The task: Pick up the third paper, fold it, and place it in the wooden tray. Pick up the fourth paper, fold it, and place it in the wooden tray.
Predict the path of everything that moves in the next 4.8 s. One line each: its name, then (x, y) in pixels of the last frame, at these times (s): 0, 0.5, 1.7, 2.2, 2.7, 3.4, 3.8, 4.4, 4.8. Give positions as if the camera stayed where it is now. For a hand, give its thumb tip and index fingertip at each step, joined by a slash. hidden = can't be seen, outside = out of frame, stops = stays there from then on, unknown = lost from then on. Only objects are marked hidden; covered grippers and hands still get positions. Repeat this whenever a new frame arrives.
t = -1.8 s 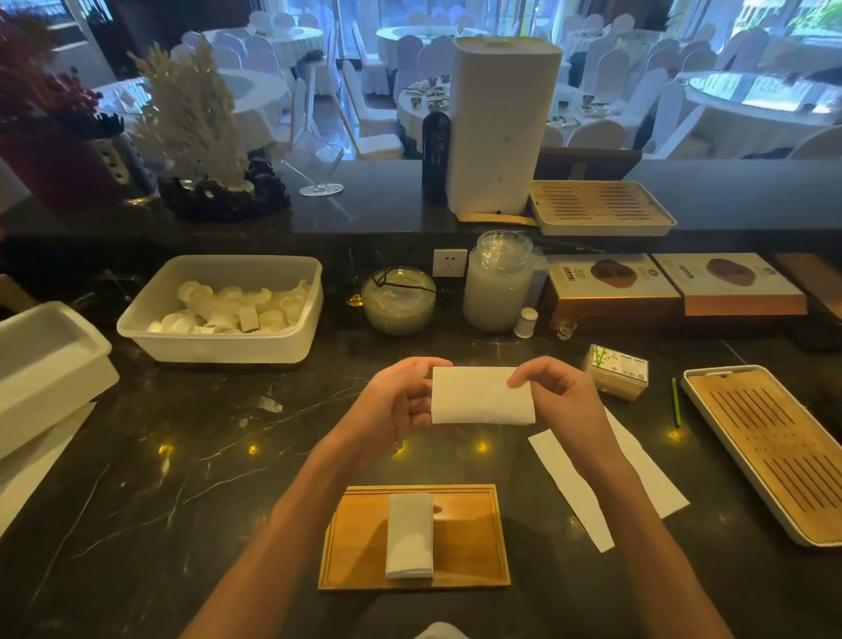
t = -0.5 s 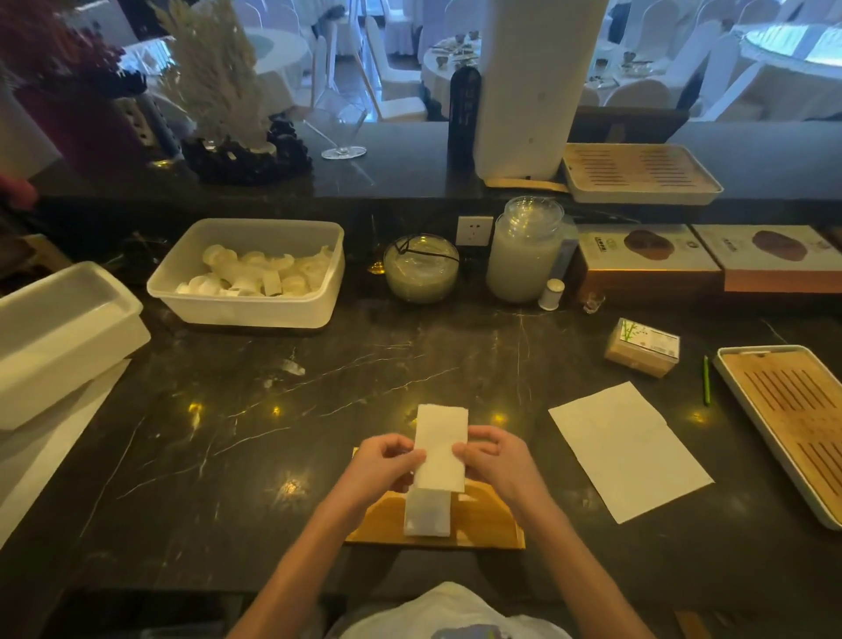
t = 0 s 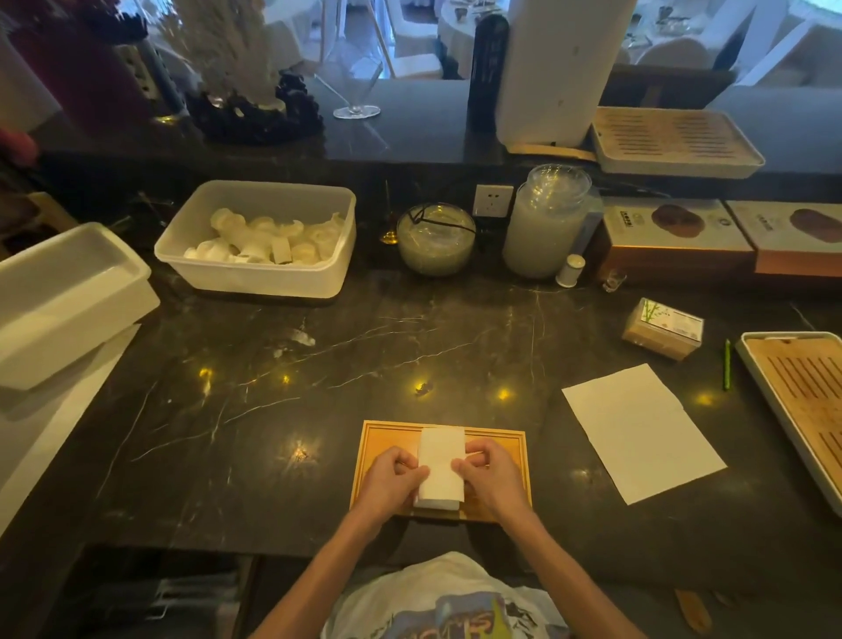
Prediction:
white paper napkin: (642, 432) (642, 432) (642, 432) (642, 432) (635, 432) (564, 418) (538, 403) (533, 377) (513, 382)
left hand: (427, 467)/(419, 467) (424, 454)/(411, 440) (426, 486)/(422, 444) (560, 382)/(549, 391) (593, 439)/(579, 430) (517, 385)/(518, 376) (483, 374)/(480, 364) (448, 363)/(471, 356) (428, 358)/(448, 369)
right hand: (456, 461)/(463, 448) (470, 449)/(445, 452) (450, 478)/(454, 438) (666, 407)/(663, 407) (697, 421)/(692, 427) (626, 419)/(619, 405) (604, 397)/(600, 385) (608, 379)/(604, 376) (597, 369)/(592, 366)

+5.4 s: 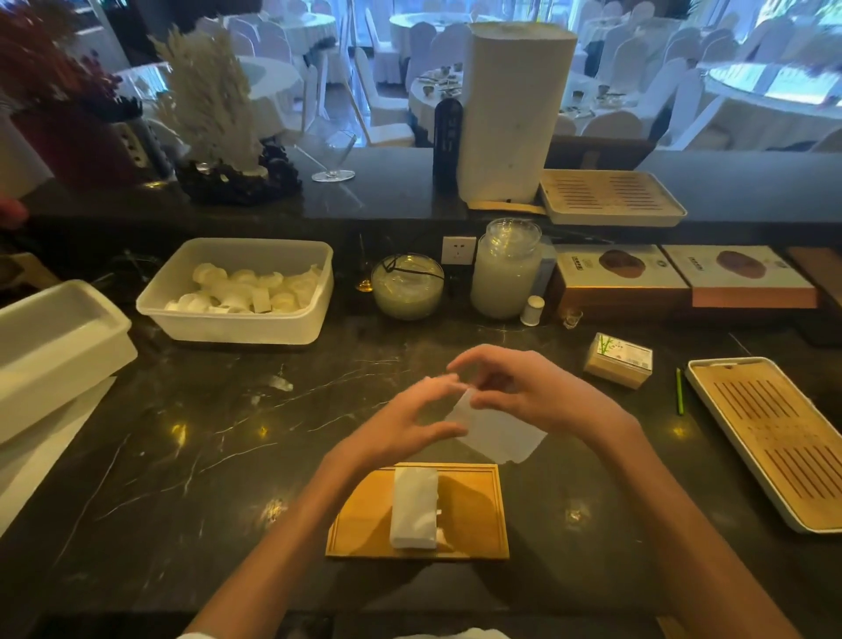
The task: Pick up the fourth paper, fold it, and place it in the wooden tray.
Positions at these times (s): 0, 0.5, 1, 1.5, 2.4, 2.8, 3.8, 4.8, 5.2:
white paper napkin: (497, 430) (453, 416) (463, 416) (469, 431) (460, 418) (463, 416) (477, 390) (447, 412) (424, 445)
left hand: (464, 426)/(475, 393) (429, 386)/(439, 380) (435, 387)/(445, 375) (426, 385)/(448, 373) (442, 389)/(439, 359) (439, 393)/(446, 367) (432, 376)/(446, 366) (433, 399)/(435, 395) (409, 442)/(415, 438)
right hand: (470, 400)/(448, 369) (489, 400)/(480, 400) (498, 396)/(494, 385) (502, 382)/(497, 370) (492, 395)/(486, 378) (489, 400)/(485, 380) (501, 380)/(498, 380) (465, 390)/(472, 361) (442, 451)/(441, 435)

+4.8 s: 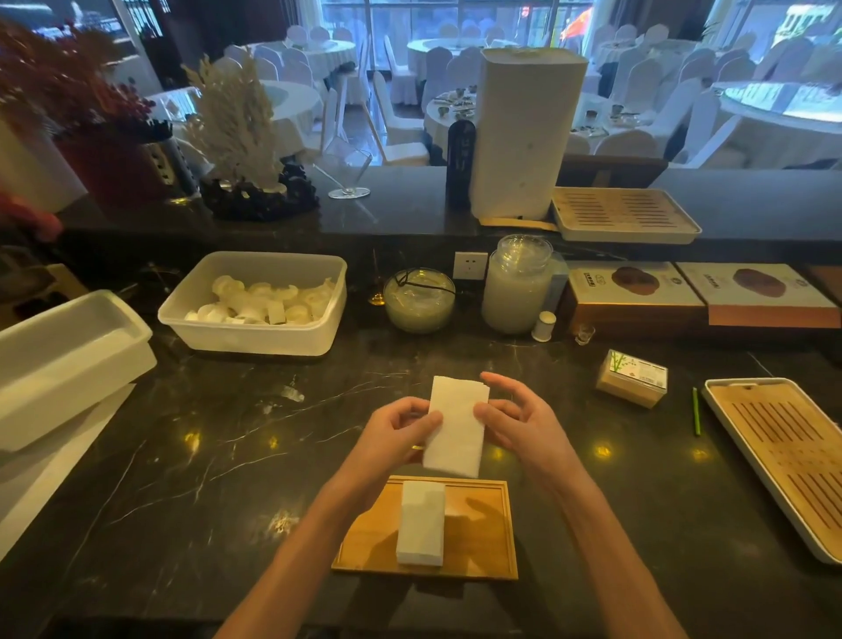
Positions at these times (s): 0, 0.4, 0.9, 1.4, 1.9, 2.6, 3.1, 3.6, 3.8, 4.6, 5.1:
white paper napkin: (455, 426) (431, 459) (421, 514) (423, 517) (424, 515) (423, 518) (422, 519) (423, 518) (423, 520) (434, 467) (436, 446)
flat rectangular wooden tray: (426, 527) (426, 527) (426, 527) (426, 527) (426, 527) (426, 527) (426, 527) (426, 527) (426, 524) (436, 473) (438, 451)
left hand: (441, 412)/(444, 408) (416, 455)/(423, 452) (408, 508)/(400, 508) (407, 508)/(389, 491) (433, 518)/(402, 489) (422, 537)/(415, 487) (422, 539)/(410, 481) (409, 513)/(414, 498) (348, 512)/(344, 496) (373, 473)/(369, 462) (408, 497)/(399, 451)
right hand: (473, 404)/(481, 375) (450, 465)/(449, 449) (437, 516)/(442, 500) (447, 502)/(461, 492) (435, 493)/(436, 491) (424, 544)/(435, 490) (424, 543)/(438, 486) (460, 492)/(449, 498) (499, 503)/(503, 497) (505, 468)/(497, 475) (468, 493)/(482, 459)

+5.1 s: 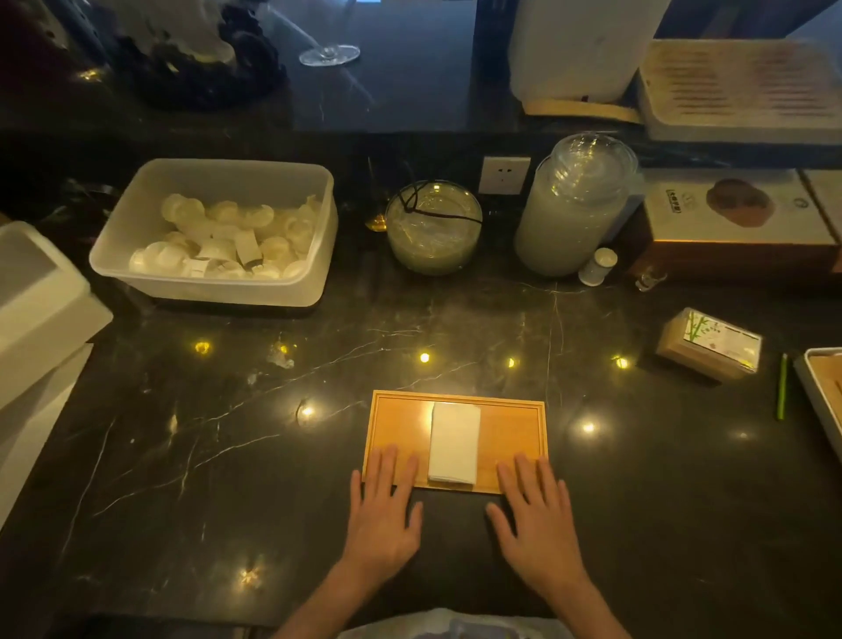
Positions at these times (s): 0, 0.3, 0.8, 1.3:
white paper napkin: (454, 443) (459, 391) (461, 324) (462, 325)
flat rectangular wooden tray: (457, 444) (460, 393) (462, 329) (463, 330)
left hand: (421, 499)/(409, 444) (430, 452)/(420, 403) (436, 378)/(426, 339) (422, 405)/(413, 361)
right hand: (492, 499)/(509, 453) (492, 452)/(507, 411) (491, 378)/(504, 344) (494, 406)/(511, 364)

